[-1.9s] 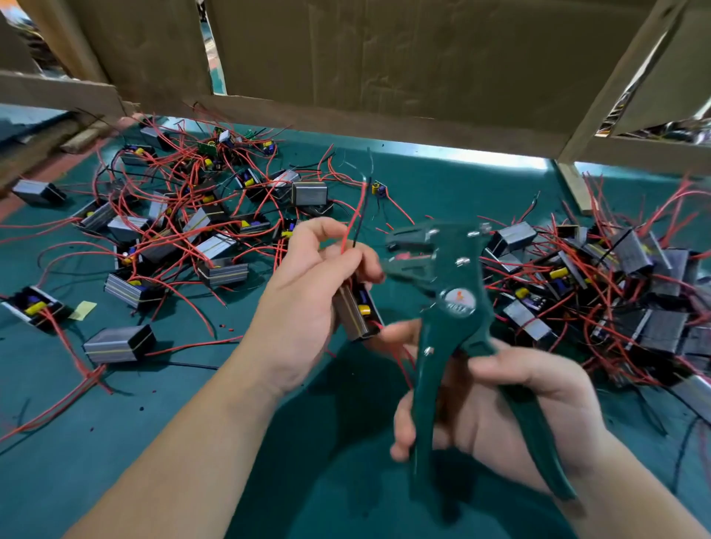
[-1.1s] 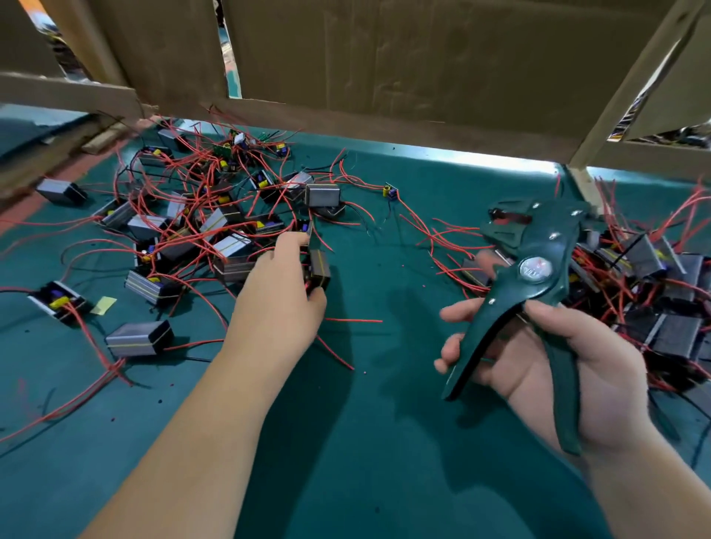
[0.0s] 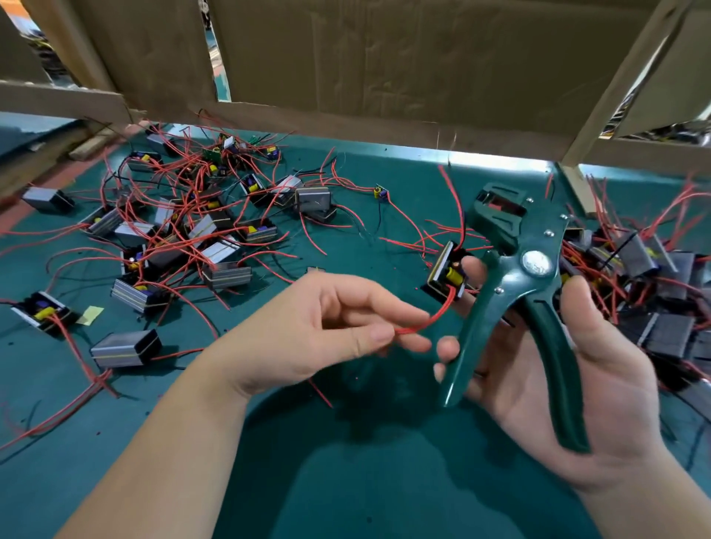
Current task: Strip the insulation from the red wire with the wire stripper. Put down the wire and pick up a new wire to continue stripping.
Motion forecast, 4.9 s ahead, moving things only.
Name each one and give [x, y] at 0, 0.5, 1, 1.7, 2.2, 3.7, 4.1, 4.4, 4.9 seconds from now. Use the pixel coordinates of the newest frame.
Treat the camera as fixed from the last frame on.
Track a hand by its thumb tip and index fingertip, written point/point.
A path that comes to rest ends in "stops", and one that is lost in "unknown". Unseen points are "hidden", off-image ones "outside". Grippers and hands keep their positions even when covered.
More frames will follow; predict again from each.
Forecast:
green wire stripper: [531, 278] [503, 290] [463, 307] [466, 308] [455, 317] [462, 329] [481, 303] [460, 323] [460, 328]
metal module with wires: [447, 272] [388, 297] [336, 319] [326, 330] hidden [329, 315] hidden hidden hidden
left hand: [399, 329]/[431, 314] [362, 233]/[381, 243] [331, 227]/[359, 238] [363, 257]/[362, 257] [369, 253]/[375, 249] [336, 236]/[353, 211] [366, 254]/[374, 256] [366, 256]/[374, 254] [374, 261]/[383, 259]

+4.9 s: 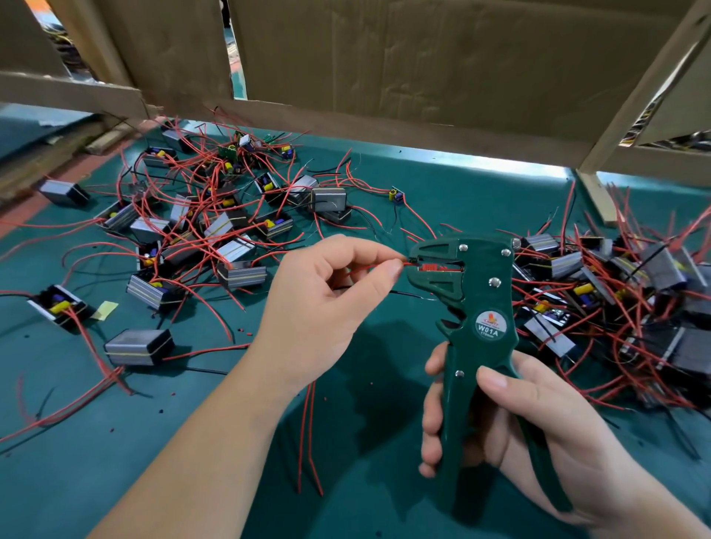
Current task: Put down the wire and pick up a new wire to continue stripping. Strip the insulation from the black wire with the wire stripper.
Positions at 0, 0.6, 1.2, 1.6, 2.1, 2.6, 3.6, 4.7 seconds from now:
green wire stripper: [488, 338] [505, 318] [447, 329] [528, 291] [665, 248] [538, 287] [420, 253] [463, 309]
metal module with wires: hidden hidden [396, 305] [434, 283] [449, 227] [584, 240] stops
metal module with wires: hidden [305, 278] [305, 278] [305, 278] [309, 275] [313, 272] [309, 271] [313, 250]
small circuit board with red wires: [397, 196] [397, 196] [397, 196] [397, 196] [397, 196] [397, 196] [432, 208] [507, 215]
left hand: [397, 265]/[406, 264] [388, 290]/[406, 256] [377, 266]/[383, 232] [392, 281]/[400, 243] [359, 282]/[372, 214] [315, 278]/[320, 239] [310, 277]/[301, 237] [326, 243]/[305, 189]
right hand: [477, 388]/[423, 373] [463, 358]/[448, 352] [467, 364]/[368, 338] [547, 323]/[441, 263] [567, 285]/[570, 241] [501, 341]/[467, 278] [404, 232]/[403, 239] [452, 350]/[404, 312]

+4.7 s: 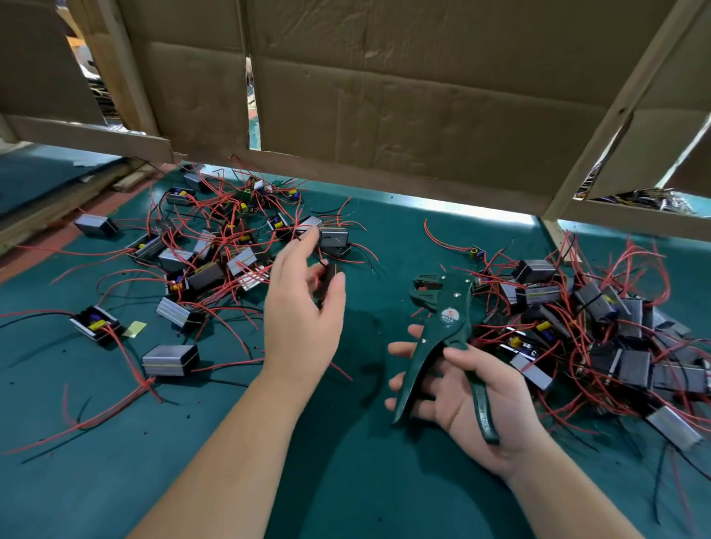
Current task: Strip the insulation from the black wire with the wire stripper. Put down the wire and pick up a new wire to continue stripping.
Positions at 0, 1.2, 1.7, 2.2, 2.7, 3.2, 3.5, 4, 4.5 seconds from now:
green wire stripper: [447, 327] [462, 255] [415, 184] [405, 248] [432, 294] [457, 294] [462, 295] [465, 292] [447, 309]
metal module with wires: [324, 278] [343, 304] [343, 303] [345, 302] [388, 291] [403, 289] [409, 285] [410, 279] [352, 317]
small circuit board with red wires: [478, 253] hidden [420, 271] [435, 274] [451, 278] stops
left hand: [334, 273]/[319, 229] [352, 300]/[350, 252] [351, 298]/[349, 252] [352, 305]/[349, 250] [372, 307]/[378, 256] [377, 327]/[411, 345] [389, 318]/[416, 296] [412, 321]/[428, 273] [357, 260]/[373, 255]
right hand: [438, 358]/[398, 331] [452, 246]/[455, 238] [409, 210]/[402, 205] [396, 257]/[394, 255] [447, 330]/[392, 320] [474, 309]/[399, 279] [479, 306]/[409, 276] [475, 293]/[409, 275] [419, 345]/[387, 293]

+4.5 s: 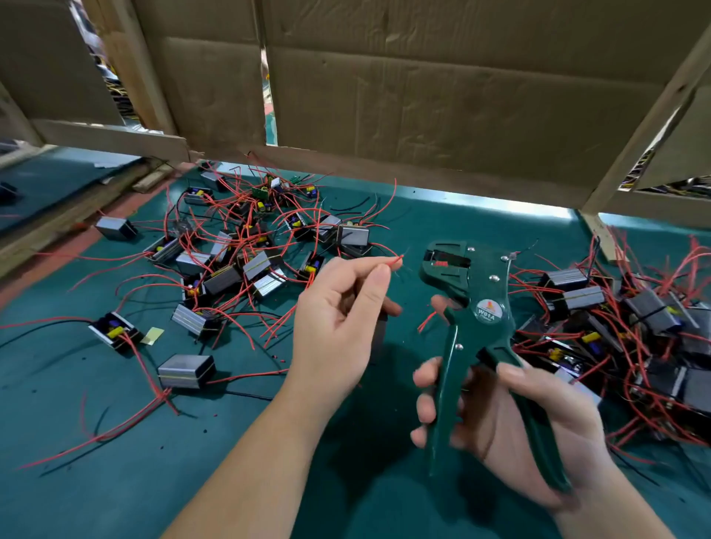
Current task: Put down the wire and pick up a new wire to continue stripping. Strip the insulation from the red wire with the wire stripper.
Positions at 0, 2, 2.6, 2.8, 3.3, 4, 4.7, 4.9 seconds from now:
green wire stripper: [484, 323] hidden hidden [467, 352] [473, 355] [474, 353] [494, 327] [478, 328]
metal module with wires: [378, 333] hidden hidden hidden hidden hidden [414, 317] [438, 303]

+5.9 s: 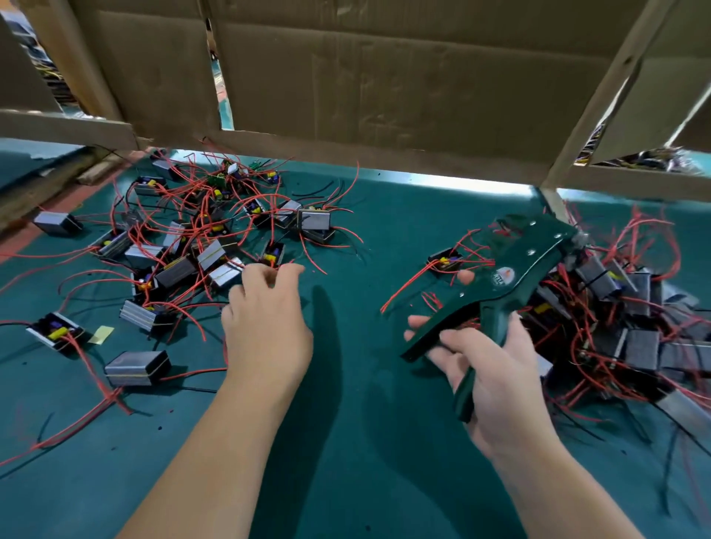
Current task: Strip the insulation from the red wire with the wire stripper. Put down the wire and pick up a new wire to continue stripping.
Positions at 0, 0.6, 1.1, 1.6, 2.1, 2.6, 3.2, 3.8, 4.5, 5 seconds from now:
green wire stripper: [498, 289] [479, 288] [506, 284] [472, 293] [443, 303] [446, 307] [450, 304] [440, 307] [456, 299] [438, 308]
metal module with wires: [305, 295] [361, 289] [326, 315] [328, 310] [328, 323] [328, 339] hidden hidden hidden hidden
left hand: [277, 317]/[292, 264] [349, 298]/[369, 274] [356, 302]/[327, 298] [373, 292]/[383, 281] [372, 275]/[375, 253] [366, 277]/[370, 253] [363, 269]/[371, 267] [387, 313]/[373, 319] [362, 272]/[364, 282] [352, 267]/[363, 260]
right hand: [443, 337]/[449, 288] [449, 357]/[418, 285] [473, 343]/[428, 276] [451, 343]/[403, 292] [436, 354]/[375, 311] [440, 347]/[374, 314] [451, 351]/[381, 313] [433, 371]/[375, 309] [441, 360]/[389, 305] [436, 362]/[378, 324]

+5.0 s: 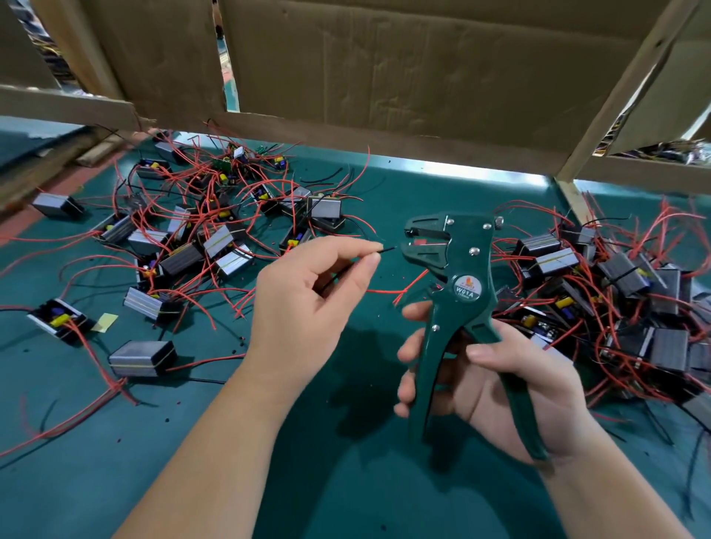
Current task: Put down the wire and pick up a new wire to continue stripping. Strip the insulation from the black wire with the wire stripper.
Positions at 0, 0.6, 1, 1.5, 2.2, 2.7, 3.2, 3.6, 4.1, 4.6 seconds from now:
green wire stripper: [463, 302] [457, 321] [458, 320] [458, 321] [473, 295] [465, 310] [457, 325] [456, 326] [479, 297] [444, 300]
metal module with wires: hidden hidden hidden hidden hidden hidden hidden hidden [363, 293] [398, 311]
left hand: [370, 256]/[382, 249] [364, 250]/[373, 249] [364, 249]/[373, 250] [365, 251]/[375, 250] [380, 280]/[369, 282] [365, 251]/[370, 247] [372, 256]/[378, 257] [372, 259]/[376, 264] [363, 308]/[376, 262] [388, 301]/[402, 263]
right hand: [464, 359]/[396, 317] [437, 367]/[396, 349] [439, 367]/[397, 351] [439, 367]/[399, 352] [479, 314]/[413, 313] unknown

